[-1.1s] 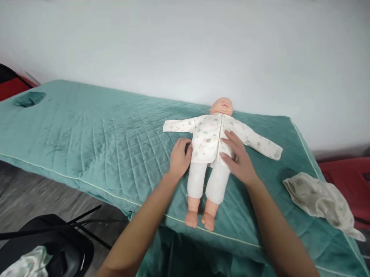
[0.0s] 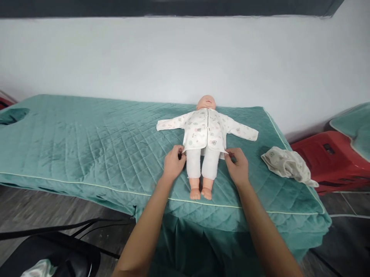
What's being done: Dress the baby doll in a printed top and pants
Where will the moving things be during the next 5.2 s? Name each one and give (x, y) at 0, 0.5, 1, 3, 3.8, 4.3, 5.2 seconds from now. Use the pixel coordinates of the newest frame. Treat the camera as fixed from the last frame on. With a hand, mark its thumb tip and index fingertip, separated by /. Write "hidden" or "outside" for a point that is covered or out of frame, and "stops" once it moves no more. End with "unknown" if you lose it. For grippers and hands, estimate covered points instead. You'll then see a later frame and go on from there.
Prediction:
white printed baby top: (206, 129) (204, 129) (205, 130) (206, 124) (202, 116) (203, 116) (225, 123)
left hand: (182, 155)/(184, 151) (182, 154)/(183, 153) (182, 142)/(182, 138) (161, 123)/(153, 117) (194, 120)/(197, 117) (201, 141)/(204, 132) (163, 117)/(162, 122)
right hand: (227, 155)/(224, 152) (218, 148)/(214, 134) unknown

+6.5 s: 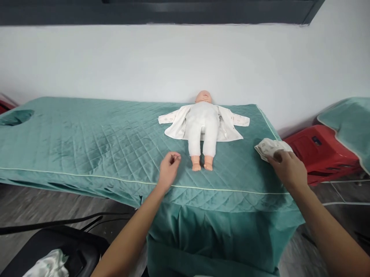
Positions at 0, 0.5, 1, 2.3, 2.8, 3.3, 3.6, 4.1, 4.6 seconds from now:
white printed baby pants: (273, 150) (272, 164) hidden (200, 163) (200, 169) (202, 178) (202, 179) (203, 174) (204, 158)
left hand: (181, 157)/(180, 157) (202, 152)/(204, 143) unknown
right hand: (265, 156)/(274, 159) (271, 131)/(268, 136) unknown

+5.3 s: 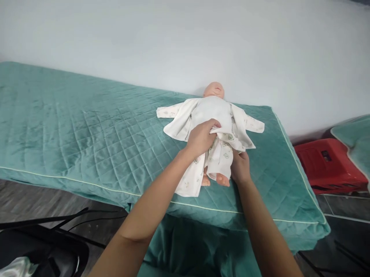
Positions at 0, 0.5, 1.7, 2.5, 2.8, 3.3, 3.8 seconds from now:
white printed baby pants: (212, 158) (208, 159) (207, 152) (206, 151) (206, 151) (211, 151) (209, 149)
left hand: (214, 134)/(221, 130) (211, 141)/(214, 132) (210, 130)/(208, 131) (213, 137)/(213, 132) (212, 131)/(209, 131) (214, 139)/(213, 135) (210, 128)/(213, 128)
right hand: (231, 146)/(228, 143) (229, 149)/(232, 142) (213, 138)/(212, 132) (214, 130)/(212, 129) (207, 144)/(206, 139) (212, 131)/(210, 128) (210, 141)/(207, 132)

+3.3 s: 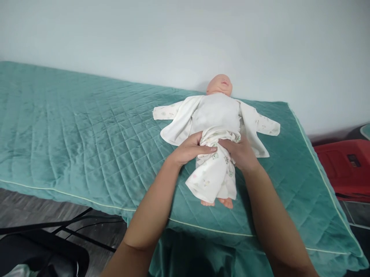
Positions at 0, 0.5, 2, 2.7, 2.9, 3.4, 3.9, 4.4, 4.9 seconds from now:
white printed baby pants: (215, 164) (213, 162) (213, 192) (213, 190) (211, 189) (206, 175) (208, 174) (210, 173) (211, 168)
left hand: (219, 151)/(217, 143) (214, 136)/(217, 135) (199, 217)/(196, 215) (194, 188)/(191, 185) (190, 177)/(187, 176) (189, 146)/(192, 144) (186, 157)/(183, 155) (190, 169)/(191, 162) (191, 156)/(191, 151)
right hand: (217, 139)/(214, 134) (214, 152)/(210, 139) (213, 170)/(210, 170) (209, 185)/(210, 171) (210, 187)/(208, 171) (207, 177)/(208, 167) (208, 162)/(205, 158) (210, 160)/(207, 154) (211, 152)/(210, 150)

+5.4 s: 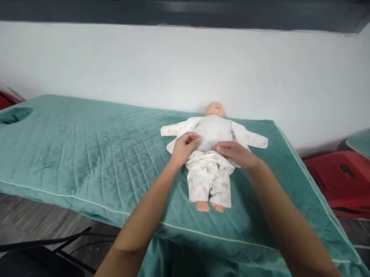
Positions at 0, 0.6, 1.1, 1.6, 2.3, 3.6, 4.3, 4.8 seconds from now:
white printed baby pants: (209, 176) (209, 171) (212, 165) (211, 163) (211, 166) (211, 165) (210, 163) (209, 166)
left hand: (199, 141)/(199, 140) (207, 153)/(203, 155) (195, 134)/(191, 138) (193, 133)/(191, 131) (196, 137)/(193, 138) (196, 146)/(197, 144) (199, 144)/(200, 144) (195, 143)/(195, 145)
right hand: (215, 150)/(212, 156) (215, 153)/(214, 149) (233, 138)/(232, 137) (233, 136)/(236, 132) (228, 137)/(231, 143) (226, 144)/(230, 143) (226, 141)/(229, 144) (226, 145)/(227, 140)

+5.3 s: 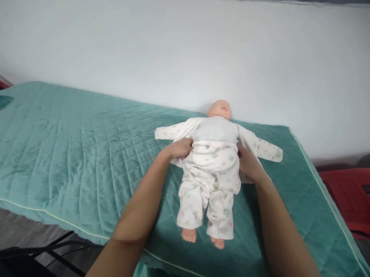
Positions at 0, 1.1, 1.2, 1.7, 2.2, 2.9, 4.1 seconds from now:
white printed baby pants: (210, 183) (214, 185) (214, 187) (213, 189) (213, 191) (213, 192) (214, 186)
left hand: (195, 153)/(193, 153) (197, 148)/(196, 147) (196, 144)/(194, 143) (207, 150)/(205, 146) (209, 154)/(201, 152) (208, 154)/(196, 154) (208, 140)/(203, 139)
right hand: (228, 156)/(227, 152) (236, 149)/(239, 148) (239, 147)/(241, 146) (233, 148)/(234, 147) (228, 151)/(235, 152) (228, 155)/(238, 161) (233, 146)/(235, 149)

